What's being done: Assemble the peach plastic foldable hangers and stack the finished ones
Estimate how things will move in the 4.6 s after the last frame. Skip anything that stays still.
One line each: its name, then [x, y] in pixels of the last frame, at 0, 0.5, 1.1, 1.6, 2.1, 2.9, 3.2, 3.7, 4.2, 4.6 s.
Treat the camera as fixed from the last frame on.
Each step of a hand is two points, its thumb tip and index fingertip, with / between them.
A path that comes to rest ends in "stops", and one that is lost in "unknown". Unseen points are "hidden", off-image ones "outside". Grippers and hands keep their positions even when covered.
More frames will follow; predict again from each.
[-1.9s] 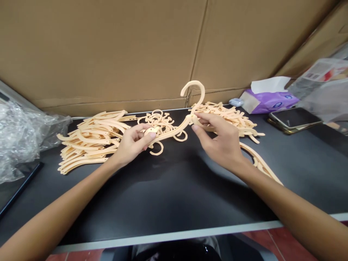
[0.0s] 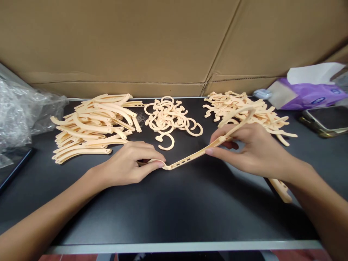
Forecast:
peach foldable hanger with hook: [216, 143] [216, 145] [214, 147] [213, 146] [213, 146] [212, 149] [212, 151] [213, 150] [214, 148] [222, 135]
left hand: [162, 163]/[165, 165] [162, 166]/[165, 169] [164, 165]/[163, 169] [161, 161]/[161, 167] [161, 160]/[159, 166] [159, 161]/[154, 168] [158, 160]/[153, 167] [160, 163]/[152, 172] [161, 163]/[155, 169] [157, 153]/[155, 157]
right hand: [207, 149]/[210, 152] [205, 151]/[209, 153] [205, 153]/[209, 153] [205, 151]/[207, 152] [205, 152]/[206, 151] [207, 155]/[206, 155] [205, 157]/[205, 157] [203, 158]/[208, 162] [203, 156]/[209, 161] [208, 141]/[223, 153]

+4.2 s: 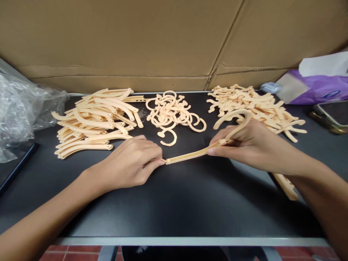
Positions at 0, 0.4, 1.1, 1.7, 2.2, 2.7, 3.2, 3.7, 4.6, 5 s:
peach foldable hanger with hook: [219, 144] [227, 130] [222, 133] [188, 106] [179, 110] [169, 129] [170, 134] stops
small peach notched hanger end piece: hidden hidden hidden [126, 138] [128, 139] [84, 165] [91, 167] [100, 165] stops
left hand: [163, 159]/[157, 165] [159, 148]/[157, 153] [161, 150]/[161, 154] [147, 138]/[144, 135] [146, 136]/[147, 131] [152, 146]/[149, 147] [160, 153]/[158, 153] [154, 224]/[159, 186] [157, 219]/[159, 182] [157, 217]/[158, 182]
right hand: [206, 152]/[212, 157] [213, 137]/[228, 149] [208, 141]/[224, 152] [214, 127]/[215, 135] [207, 131]/[202, 130] [196, 146]/[193, 147] [197, 149]/[198, 146] [198, 219]/[197, 177] stops

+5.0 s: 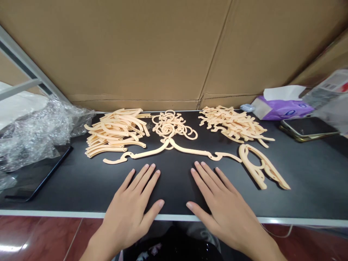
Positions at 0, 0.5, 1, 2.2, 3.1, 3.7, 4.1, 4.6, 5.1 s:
peach foldable hanger with hook: [170, 141] [170, 141] [170, 141] [168, 127] [175, 136] [202, 115] [197, 120] [187, 131] [185, 132]
small peach notched hanger end piece: [120, 160] [120, 160] [120, 160] [113, 154] [115, 155] [145, 115] [133, 122] [161, 132] [160, 134]
left hand: [160, 202]/[161, 172] [160, 201]/[161, 172] [159, 200]/[161, 172] [153, 144]/[158, 143] [157, 150]/[162, 149] [155, 147]/[156, 145] [135, 122]/[139, 129] [160, 150]/[157, 136] [158, 147]/[156, 132]
right hand: [190, 203]/[191, 171] [190, 203]/[190, 170] [190, 203]/[190, 170] [193, 202]/[194, 169] [205, 150]/[197, 141] [214, 139]/[209, 136] [211, 143]/[207, 139] [206, 150]/[200, 146] [204, 150]/[199, 147]

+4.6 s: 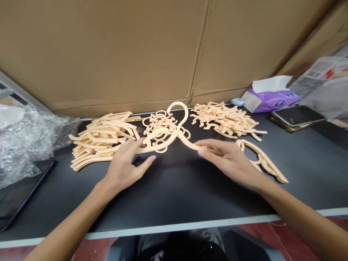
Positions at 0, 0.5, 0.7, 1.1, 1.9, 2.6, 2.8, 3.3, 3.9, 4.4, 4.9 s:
peach foldable hanger with hook: [178, 133] [177, 134] [175, 136] [187, 122] [188, 131] [196, 142] [196, 142] [197, 147] [197, 147] [195, 147] [199, 149]
small peach notched hanger end piece: [152, 136] [150, 138] [148, 139] [118, 132] [142, 154] [153, 157] [153, 158] [153, 160] [152, 160] [149, 162] [139, 154]
left hand: [151, 156]/[147, 142] [149, 153]/[146, 138] [144, 147]/[143, 146] [108, 129]/[106, 128] [148, 155]/[149, 156] [150, 161]/[154, 159] [149, 160]/[152, 160] [150, 159]/[150, 166] [151, 158]/[150, 168] [151, 160]/[147, 169] [146, 152]/[143, 160]
right hand: [198, 152]/[193, 148] [197, 153]/[192, 149] [196, 154]/[191, 151] [204, 146]/[200, 142] [178, 160]/[168, 158] [161, 157]/[163, 159] [160, 156]/[163, 159] [158, 158]/[163, 162] [160, 158]/[164, 164] [157, 160]/[163, 164] [157, 162]/[166, 164]

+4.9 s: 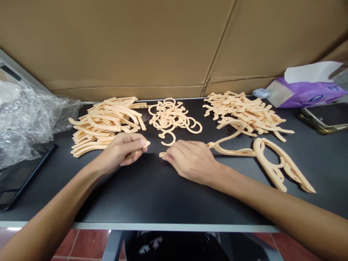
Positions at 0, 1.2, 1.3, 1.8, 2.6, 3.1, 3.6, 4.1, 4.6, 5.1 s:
small peach notched hanger end piece: [143, 146] [156, 150] [155, 149] [156, 154] [156, 153] [157, 151] [158, 151] [158, 150] [158, 150] [158, 153]
left hand: [151, 144]/[147, 153] [158, 153]/[160, 155] [156, 151]/[159, 153] [157, 155]/[160, 158] [156, 153]/[158, 156] [154, 152]/[156, 153] [154, 154]/[156, 152] [153, 153]/[156, 152] [154, 154]/[156, 152] [156, 155]/[155, 161]
right hand: [163, 156]/[172, 159] [169, 153]/[170, 157] [169, 152]/[171, 157] [170, 152]/[168, 154] [169, 154]/[168, 155] [170, 153]/[168, 156] [167, 151]/[169, 154] stops

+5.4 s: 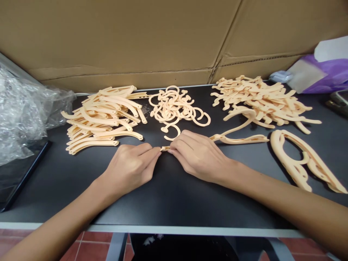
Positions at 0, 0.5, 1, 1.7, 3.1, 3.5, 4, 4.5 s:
peach foldable hanger with hook: [219, 137] [218, 137] [218, 137] [216, 136] [214, 137] stops
left hand: [158, 153]/[158, 157] [154, 149]/[160, 149] [153, 149]/[160, 149] [157, 150]/[162, 149] [158, 156]/[160, 162] [160, 155]/[162, 161] stops
right hand: [172, 148]/[174, 153] [171, 148]/[174, 153] [172, 148]/[174, 152] [170, 148]/[173, 151] [170, 152]/[173, 155] [171, 152]/[172, 156] [172, 154]/[171, 159] [171, 155]/[170, 159]

